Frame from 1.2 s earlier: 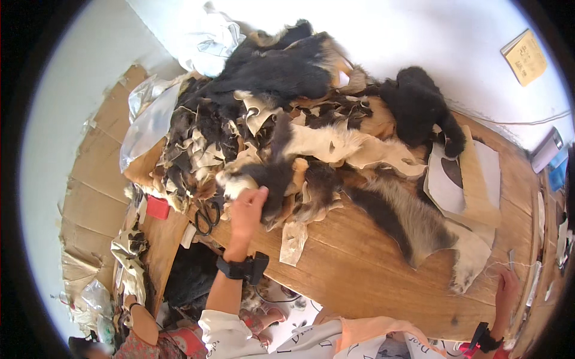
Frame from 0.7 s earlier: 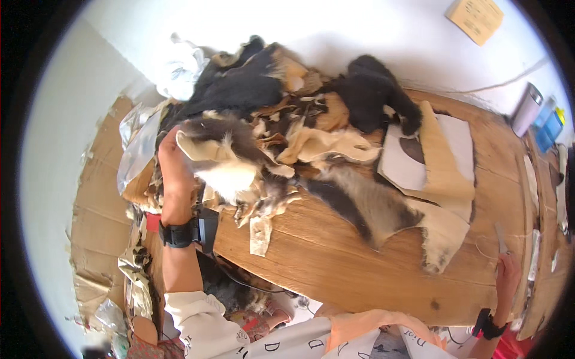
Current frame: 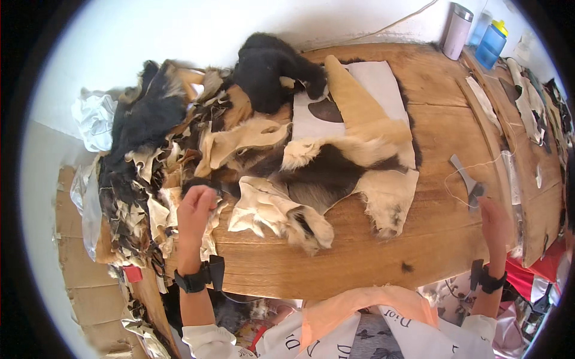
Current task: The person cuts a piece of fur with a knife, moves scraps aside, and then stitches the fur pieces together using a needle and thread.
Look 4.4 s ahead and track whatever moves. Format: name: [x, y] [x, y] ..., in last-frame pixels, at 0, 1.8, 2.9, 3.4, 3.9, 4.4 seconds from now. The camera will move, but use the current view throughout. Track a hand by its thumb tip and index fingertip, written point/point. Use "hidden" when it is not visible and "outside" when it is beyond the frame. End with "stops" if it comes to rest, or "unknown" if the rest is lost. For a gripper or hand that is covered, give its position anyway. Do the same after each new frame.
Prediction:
large black and cream fur pelt: [310, 184] [262, 193] [338, 180] [338, 180] [355, 176] [360, 174]
needle and white thread: [476, 203] [472, 201] [482, 207] [479, 209] [480, 213] [483, 220]
left hand: [210, 192]/[214, 192] [213, 175]/[200, 179] [348, 241]/[354, 212] [262, 200]/[264, 195] [290, 194]/[284, 184] [302, 189]/[299, 184]
right hand: [486, 208]/[484, 200] [485, 205]/[482, 199] [489, 214]/[488, 208] [488, 220]/[484, 210] [486, 230]/[485, 220] [487, 232]/[486, 222]

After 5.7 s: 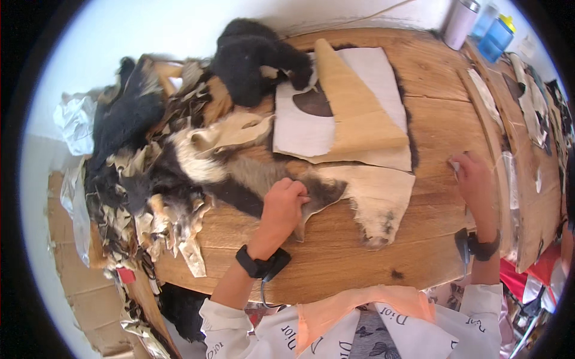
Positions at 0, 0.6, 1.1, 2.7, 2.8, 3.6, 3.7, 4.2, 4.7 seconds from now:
grey-brown fur piece: [261, 187] [194, 161] [197, 173] stops
flared metal fur knife: [456, 168] [454, 173] [472, 165] stops
needle and white thread: [467, 157] [460, 165] [422, 161] [403, 170] [402, 170] [398, 174] [400, 175] [411, 173] [395, 171]
left hand: [303, 197]/[301, 193] [185, 152]/[181, 148] [362, 170]/[367, 160] [382, 178]/[387, 163] stops
right hand: [460, 168]/[455, 161] [452, 172]/[455, 165] [428, 172]/[428, 162] [412, 182]/[410, 172] [412, 183]/[411, 173] [406, 185]/[407, 177] [407, 185]/[408, 178] [422, 175]/[420, 166] [399, 176]/[403, 171]

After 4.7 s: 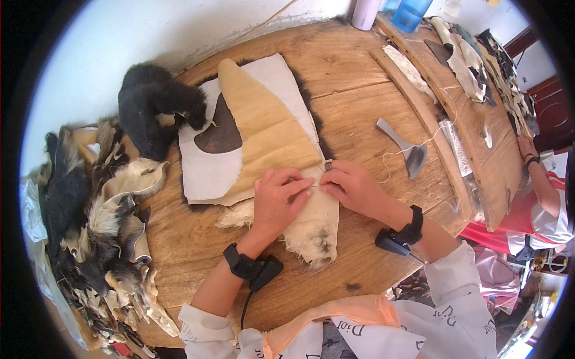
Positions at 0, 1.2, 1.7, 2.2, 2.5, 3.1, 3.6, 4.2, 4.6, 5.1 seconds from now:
needle and white thread: [318, 186] [319, 180] [314, 185] [303, 178] [304, 186] [491, 175] [351, 188] [331, 181] [349, 185] [352, 217]
right hand: [325, 189]/[328, 183] [327, 172]/[327, 172] [321, 186]/[313, 164] [323, 188]/[311, 175] [321, 203]/[314, 196] [511, 168]/[509, 164] [367, 191]/[361, 185] [336, 180]/[337, 179] [361, 181]/[357, 175] [363, 221]/[361, 217]

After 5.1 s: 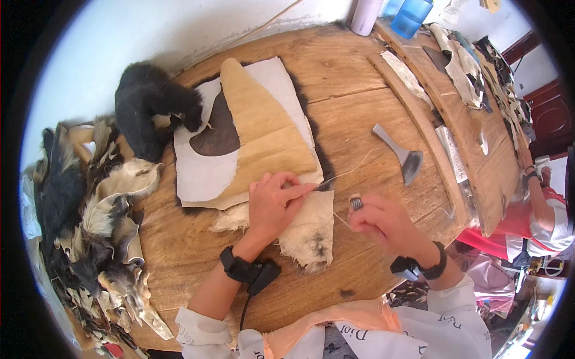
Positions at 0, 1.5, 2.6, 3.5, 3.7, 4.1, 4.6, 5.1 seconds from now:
cream triangular hide piece: [305, 227] [308, 230] [308, 230] [303, 230] [304, 233] [305, 239] [295, 224] [298, 236]
needle and white thread: [346, 223] [336, 226] [344, 241] [426, 251] [426, 241] [443, 246] [396, 215] [266, 202]
left hand: [302, 195]/[311, 189] [303, 204]/[311, 197] [306, 199]/[306, 196] [313, 195]/[316, 190] [331, 199]/[330, 194] [340, 194]/[328, 193] [235, 198]/[234, 187] [252, 215]/[251, 195]
right hand: [357, 227]/[355, 223] [347, 235]/[338, 229] [364, 254]/[355, 255] [436, 255]/[434, 251] [436, 246]/[435, 243] [455, 244]/[452, 241] [398, 213]/[399, 208] [274, 203]/[274, 199]

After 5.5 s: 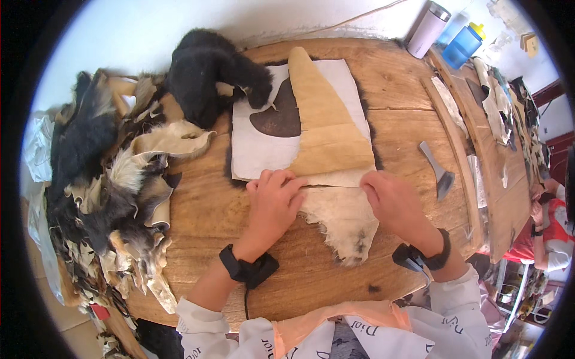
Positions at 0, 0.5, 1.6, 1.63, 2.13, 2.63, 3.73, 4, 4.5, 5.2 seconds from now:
cream triangular hide piece: [337, 215] [340, 225] [341, 218] [341, 218] [343, 225] [342, 225] [339, 226] [343, 216] [344, 217] [346, 243]
needle and white thread: [362, 186] [316, 187] [319, 183] [319, 183] [315, 185] [305, 181] [314, 181] [391, 208] [534, 248] [333, 199]
left hand: [304, 198]/[309, 182] [308, 194]/[311, 185] [309, 188]/[311, 185] [309, 188]/[311, 186] [306, 185]/[309, 183] [305, 183]/[306, 179] [304, 184]/[306, 181] [306, 187]/[313, 184] [307, 186]/[315, 184] [336, 218]/[342, 214]
right hand: [369, 187]/[365, 187] [326, 191]/[328, 185] [327, 176]/[329, 175] [327, 176]/[329, 176] [324, 189]/[324, 171] [323, 190]/[314, 176] [333, 193]/[328, 193] [413, 197]/[409, 197] [542, 246]/[555, 236] [344, 202]/[340, 197]

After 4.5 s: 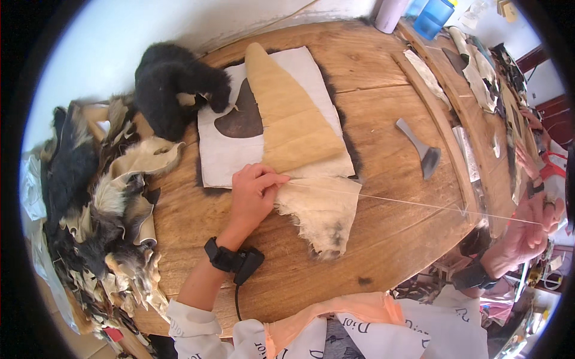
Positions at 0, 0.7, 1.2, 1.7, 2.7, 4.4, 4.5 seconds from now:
cream triangular hide piece: [322, 209] [324, 238] [313, 221] [324, 210] [323, 208] [311, 208] [311, 208]
needle and white thread: [535, 223] [302, 195] [305, 193] [528, 274] [512, 233] [436, 159] [430, 159]
left hand: [280, 183]/[286, 180] [309, 213]/[315, 208] [286, 180]/[286, 174] [283, 177]/[281, 176] [282, 178]/[280, 177] [261, 153]/[241, 123] [256, 150]/[238, 129]
right hand: [544, 220]/[557, 208] [312, 196]/[308, 192] [315, 199]/[313, 194] [540, 257]/[540, 252] [529, 230]/[532, 230] [442, 161]/[443, 155] [438, 163]/[439, 156]

